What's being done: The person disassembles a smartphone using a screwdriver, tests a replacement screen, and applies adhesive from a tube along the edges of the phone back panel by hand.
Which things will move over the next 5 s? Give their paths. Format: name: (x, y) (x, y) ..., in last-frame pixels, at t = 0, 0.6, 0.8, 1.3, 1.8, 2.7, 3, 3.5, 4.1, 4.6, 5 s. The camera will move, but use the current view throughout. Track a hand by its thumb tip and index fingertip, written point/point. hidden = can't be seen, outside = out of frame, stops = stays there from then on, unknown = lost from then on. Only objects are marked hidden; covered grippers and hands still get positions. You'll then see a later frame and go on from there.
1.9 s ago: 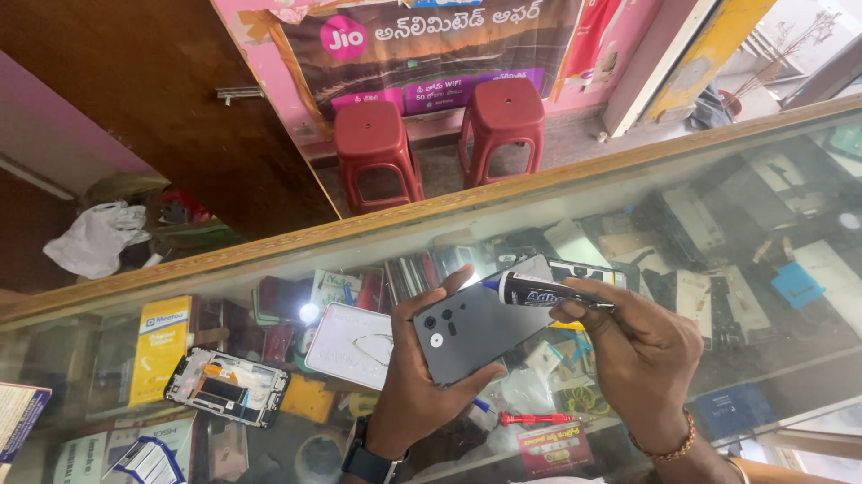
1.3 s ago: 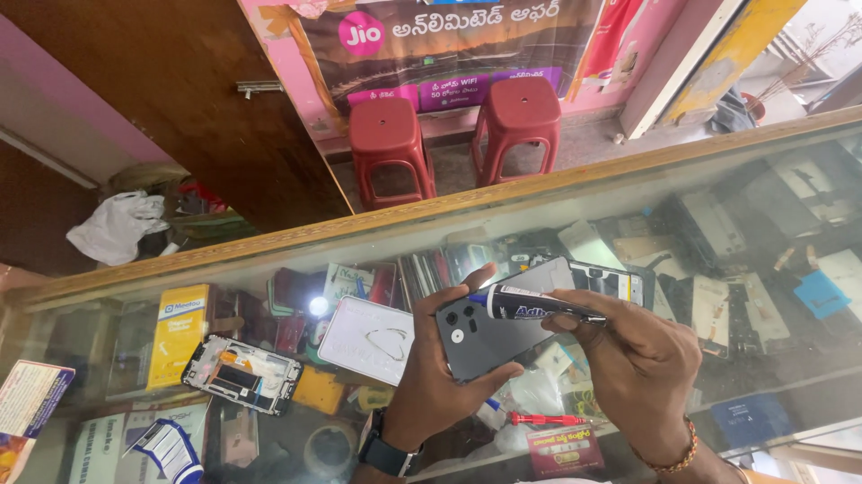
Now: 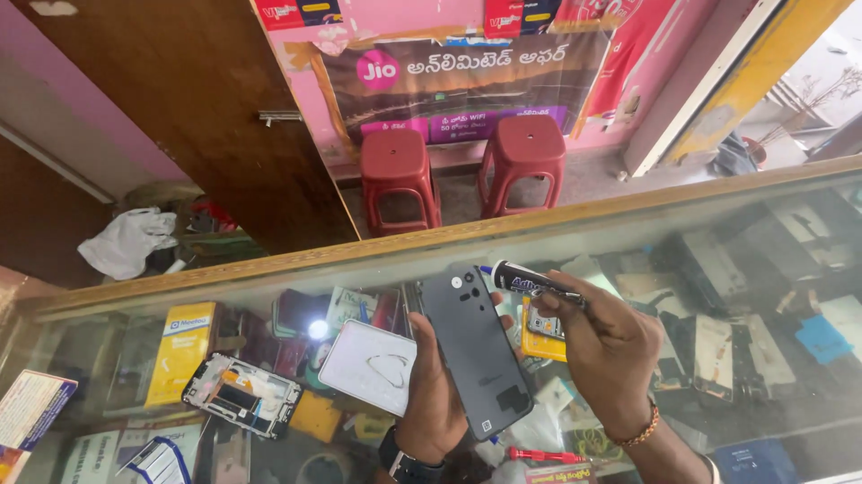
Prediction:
grey phone back panel: (475, 352) (477, 349) (477, 347) (473, 347) (479, 354) (482, 355) (482, 352) (475, 349) (463, 341) (456, 329) (449, 320)
black adhesive tube with blue nozzle: (529, 282) (535, 280) (527, 280) (530, 278) (520, 283) (501, 294) (499, 302) (494, 322) (492, 345) (492, 356) (493, 362)
left hand: (411, 315)/(479, 292) (414, 311)/(483, 290) (416, 310)/(486, 291) (416, 313)/(483, 294) (422, 317)/(492, 299) (427, 323)/(494, 314) (430, 323)/(493, 318) (420, 318)/(493, 300) (408, 316)/(464, 282) (399, 307)/(467, 280) (393, 296)/(447, 262)
right hand: (562, 296)/(556, 272) (567, 292)/(561, 271) (555, 293)/(556, 273) (562, 286)/(558, 266) (555, 289)/(547, 269) (536, 297)/(529, 280) (535, 307)/(526, 287) (543, 326)/(527, 306) (534, 348)/(517, 327) (531, 359)/(513, 334) (531, 363)/(514, 341)

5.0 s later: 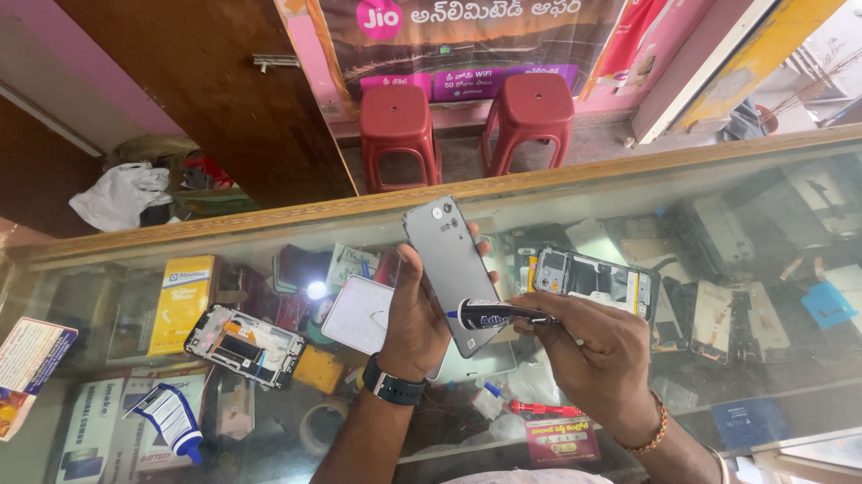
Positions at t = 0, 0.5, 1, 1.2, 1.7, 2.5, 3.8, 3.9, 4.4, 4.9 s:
grey phone back panel: (454, 276) (447, 263) (434, 253) (433, 254) (433, 250) (428, 250) (434, 249) (435, 250) (445, 259) (459, 269)
black adhesive tube with blue nozzle: (498, 316) (499, 320) (501, 324) (501, 326) (499, 323) (511, 324) (548, 290) (549, 288) (545, 275) (544, 264)
left hand: (399, 248)/(454, 218) (391, 238)/(437, 206) (377, 231)/(422, 199) (376, 233)/(421, 200) (375, 232)/(418, 197) (370, 232)/(411, 196) (375, 229)/(418, 195) (376, 230)/(420, 195) (383, 236)/(433, 202) (403, 246)/(445, 211)
right hand: (536, 317)/(520, 295) (540, 324)/(520, 302) (538, 331)/(520, 307) (538, 330)/(522, 307) (533, 330)/(520, 305) (552, 333)/(538, 310) (586, 300)/(571, 277) (585, 295)/(573, 274) (583, 285)/(571, 260) (577, 273)/(571, 251)

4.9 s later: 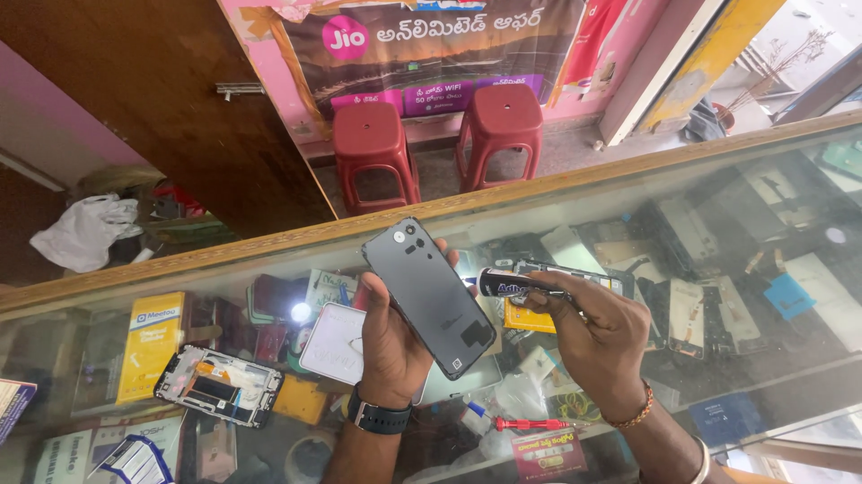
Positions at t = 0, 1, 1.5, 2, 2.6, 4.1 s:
grey phone back panel: (428, 298) (451, 307) (460, 314) (468, 323) (467, 323) (456, 344)
black adhesive tube with blue nozzle: (516, 286) (516, 264) (517, 251) (516, 249) (480, 280) (553, 367)
left hand: (367, 281)/(412, 238) (395, 284)/(448, 249) (404, 291)/(460, 256) (411, 301)/(477, 273) (417, 295)/(478, 282) (389, 328)/(439, 284)
right hand: (549, 294)/(541, 272) (556, 276)/(541, 250) (558, 263)/(544, 239) (552, 256)/(544, 235) (531, 286)/(506, 262) (616, 343)/(592, 340)

